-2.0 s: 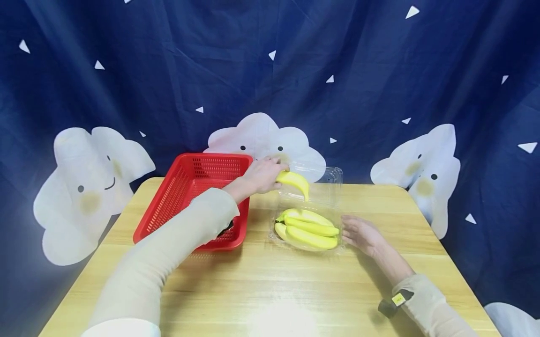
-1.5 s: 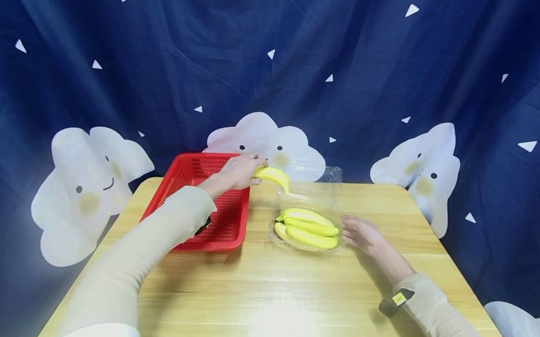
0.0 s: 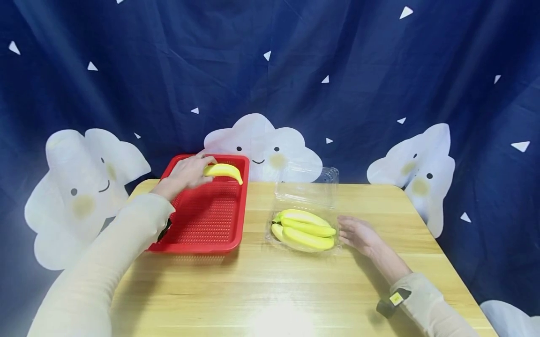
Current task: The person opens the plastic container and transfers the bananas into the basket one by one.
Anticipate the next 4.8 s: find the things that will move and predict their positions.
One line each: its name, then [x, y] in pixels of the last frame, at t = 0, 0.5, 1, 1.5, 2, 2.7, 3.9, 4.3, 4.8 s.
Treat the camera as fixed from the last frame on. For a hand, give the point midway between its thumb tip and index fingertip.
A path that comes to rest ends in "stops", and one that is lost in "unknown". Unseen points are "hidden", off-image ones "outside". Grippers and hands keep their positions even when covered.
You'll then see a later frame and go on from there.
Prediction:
yellow banana: [223, 169] [220, 181] [220, 189] [213, 196] [211, 199] [209, 202] [206, 206] stops
left hand: [212, 172] [209, 183] [210, 192] [202, 198] [202, 203] [204, 206] [233, 186] [249, 189] [267, 195]

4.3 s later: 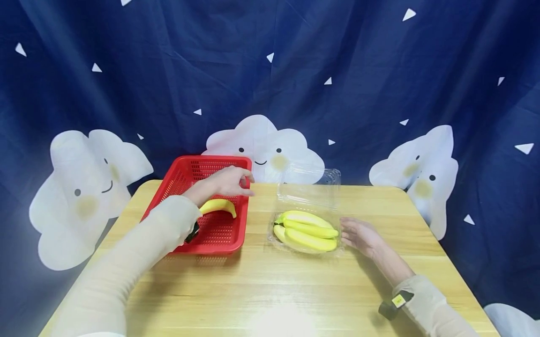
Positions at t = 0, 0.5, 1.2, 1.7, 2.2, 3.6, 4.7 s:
left hand: [251, 190] [269, 196] [288, 213] [300, 231] [308, 239] [308, 247] [307, 243]

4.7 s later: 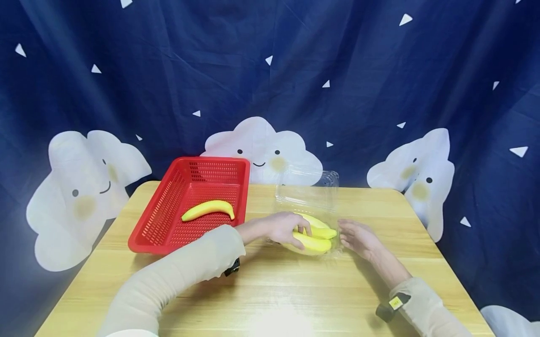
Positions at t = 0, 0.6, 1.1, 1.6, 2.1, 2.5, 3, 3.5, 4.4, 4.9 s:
yellow banana: [309, 242] [306, 243] [304, 242] [301, 236] [296, 227] [289, 221] [273, 209] [249, 194] [228, 178] [222, 179]
left hand: [305, 244] [300, 244] [297, 243] [297, 238] [291, 229] [285, 222] [268, 212] [245, 196] [223, 181] [217, 182]

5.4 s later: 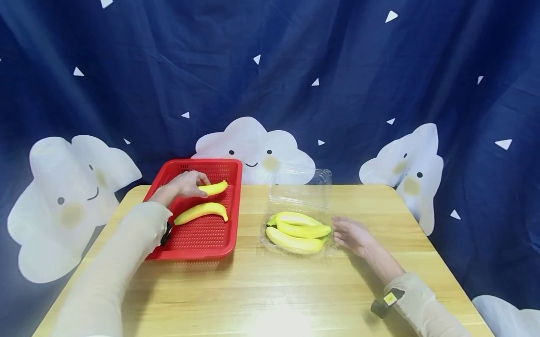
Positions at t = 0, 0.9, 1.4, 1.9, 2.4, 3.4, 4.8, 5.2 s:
yellow banana: [209, 190] [205, 197] [205, 199] [201, 201] stops
left hand: [205, 191] [200, 200] [200, 200] [203, 196] [218, 191] [248, 190] [300, 221] [304, 224]

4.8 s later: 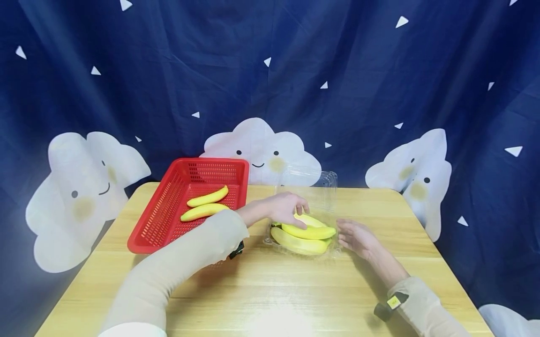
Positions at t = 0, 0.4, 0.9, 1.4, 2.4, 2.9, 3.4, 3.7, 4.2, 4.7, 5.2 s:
yellow banana: [307, 233] [307, 233] [310, 233] [312, 233] [312, 234] [311, 233] [310, 230] [309, 227] [309, 219] [306, 212] [297, 205]
left hand: [305, 221] [309, 225] [310, 230] [312, 236] [313, 237] [312, 235] [314, 231] [314, 228] [311, 220] [307, 212] [297, 206]

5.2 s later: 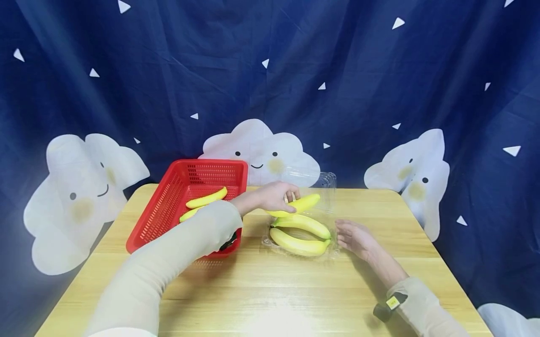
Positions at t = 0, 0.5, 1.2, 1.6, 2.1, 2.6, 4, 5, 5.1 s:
yellow banana: [296, 206] [285, 201] [265, 196] [253, 193] [244, 192] [234, 191] [213, 218] [207, 234] [207, 234]
left hand: [296, 207] [285, 201] [266, 195] [256, 190] [247, 187] [237, 185] [218, 213] [209, 233] [209, 233]

